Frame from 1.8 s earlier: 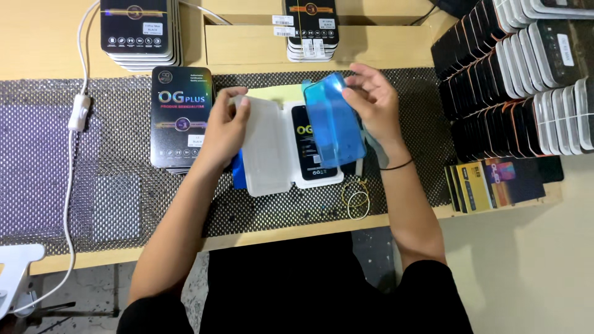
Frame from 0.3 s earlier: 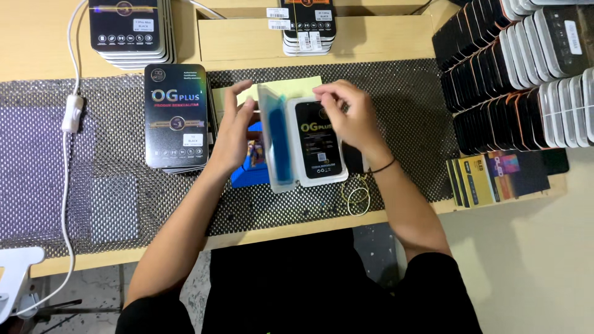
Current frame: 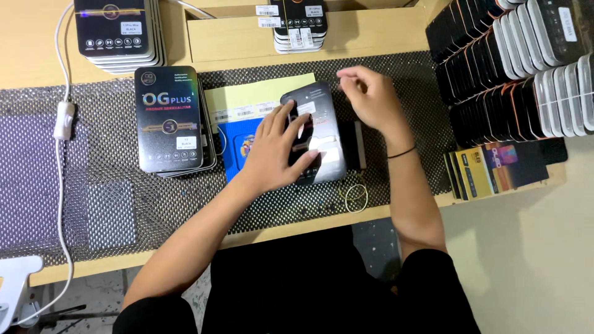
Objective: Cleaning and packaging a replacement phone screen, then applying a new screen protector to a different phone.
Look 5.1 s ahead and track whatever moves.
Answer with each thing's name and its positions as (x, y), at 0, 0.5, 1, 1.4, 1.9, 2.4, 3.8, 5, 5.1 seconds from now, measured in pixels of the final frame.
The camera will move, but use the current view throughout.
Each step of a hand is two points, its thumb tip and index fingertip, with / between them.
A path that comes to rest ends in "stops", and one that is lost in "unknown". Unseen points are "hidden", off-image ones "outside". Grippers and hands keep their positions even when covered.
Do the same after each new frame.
black OG Plus tin case: (316, 133) (315, 134) (318, 137) (316, 135) (297, 112) (308, 106) (389, 82) stops
black OG Plus tin case: (169, 119) (169, 119) (169, 119) (169, 119) (169, 119) (169, 119) (168, 118) (284, 149) (282, 148)
left hand: (314, 153)/(306, 115) (319, 157)/(311, 120) (322, 157)/(312, 121) (321, 153)/(305, 113) (277, 124)/(270, 100) (275, 119)/(267, 101) (210, 103)/(155, 76) (294, 134)/(268, 110) (296, 133)/(273, 104)
right hand: (345, 77)/(337, 73) (329, 114)/(326, 84) (329, 135)/(328, 92) (333, 162)/(329, 90) (310, 125)/(312, 82) (292, 139)/(306, 79) (298, 138)/(287, 113) (307, 105)/(294, 91) (305, 105)/(293, 93)

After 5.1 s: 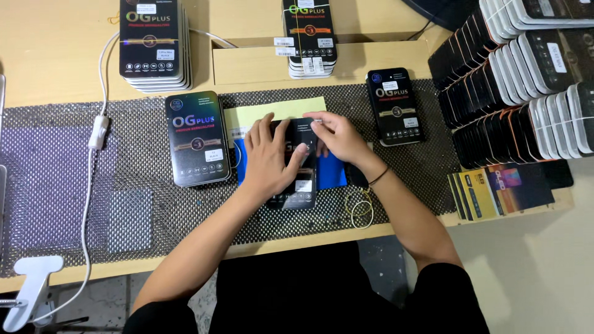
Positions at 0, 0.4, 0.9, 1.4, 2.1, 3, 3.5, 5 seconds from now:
black OG Plus tin case: (292, 163) (289, 165) (286, 165) (284, 165) (284, 166) (263, 165) (269, 167) (276, 169)
blue protective film: hidden hidden hidden hidden (290, 165) (282, 150) (287, 148) (333, 119)
left hand: (306, 149)/(285, 123) (303, 141)/(283, 116) (297, 135)/(285, 122) (289, 129)/(282, 121) (257, 115)/(263, 118) (217, 124)/(228, 105) (272, 145)/(270, 131) (291, 203)/(279, 131)
right hand: (315, 124)/(304, 114) (312, 129)/(307, 118) (314, 147)/(301, 127) (319, 160)/(299, 126) (298, 159)/(293, 133) (300, 151)/(295, 122) (296, 148)/(303, 117) (286, 139)/(298, 130)

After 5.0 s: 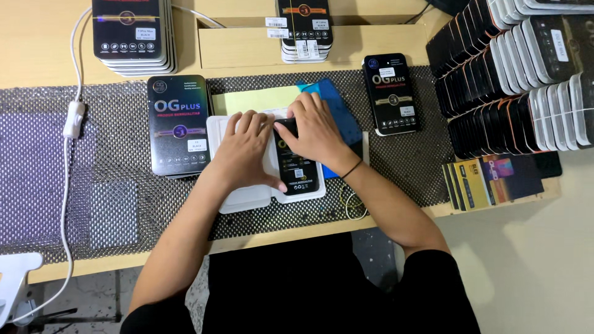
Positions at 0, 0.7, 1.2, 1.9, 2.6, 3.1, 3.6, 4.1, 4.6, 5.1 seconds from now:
black glass phone screen: (298, 156) (298, 156) (303, 158) (299, 154) (300, 136) (309, 117) (288, 128) (276, 121) (272, 101) (266, 81)
clear OG Plus printed film: hidden hidden hidden hidden hidden hidden hidden (286, 103) (285, 110) (304, 112)
left hand: (283, 195)/(270, 120) (296, 179)/(276, 123) (285, 142)/(276, 126) (279, 129)/(275, 125) (289, 133)/(282, 130) (295, 161)/(294, 126) (293, 150)/(284, 115) (292, 146)/(275, 114) (287, 138)/(264, 100) (280, 133)/(246, 84)
right hand: (277, 128)/(291, 119) (290, 123)/(296, 121) (288, 120)/(293, 120) (300, 116)/(306, 112) (309, 104)/(322, 119) (331, 92)/(325, 90) (316, 88)/(322, 48) (303, 75)/(305, 62) (305, 117)/(307, 115) (339, 114)/(345, 115)

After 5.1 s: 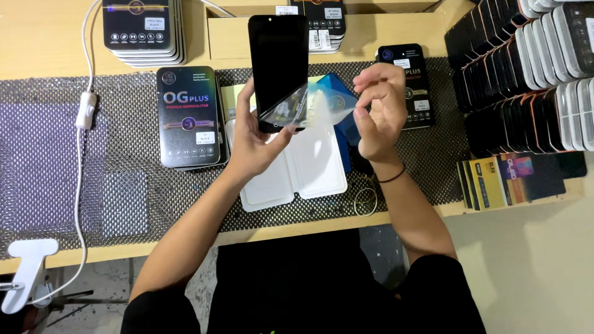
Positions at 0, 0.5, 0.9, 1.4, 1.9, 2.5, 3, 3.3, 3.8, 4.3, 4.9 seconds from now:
black glass phone screen: (280, 73) (280, 72) (279, 72) (287, 75) (285, 75) (290, 77) (280, 73) (279, 72) (266, 65) (264, 62) (262, 51)
clear OG Plus printed film: (317, 105) (332, 118) (334, 118) (329, 121) (329, 119) (329, 119) (325, 120) (325, 119) (322, 116) (305, 132) (282, 140)
left hand: (292, 127)/(258, 75) (293, 127)/(257, 74) (293, 126)/(258, 73) (291, 129)/(264, 81) (293, 128)/(263, 76) (291, 131)/(267, 83) (290, 127)/(261, 74) (290, 126)/(259, 72) (284, 124)/(245, 71) (281, 116)/(240, 66) (267, 118)/(237, 69)
right hand: (354, 108)/(359, 109) (382, 102)/(381, 104) (384, 103)/(384, 105) (378, 103)/(378, 105) (376, 103)/(375, 105) (375, 101)/(375, 106) (372, 101)/(373, 105) (373, 100)/(372, 105) (366, 102)/(367, 106) (333, 126)/(341, 129) (286, 181)/(289, 181)

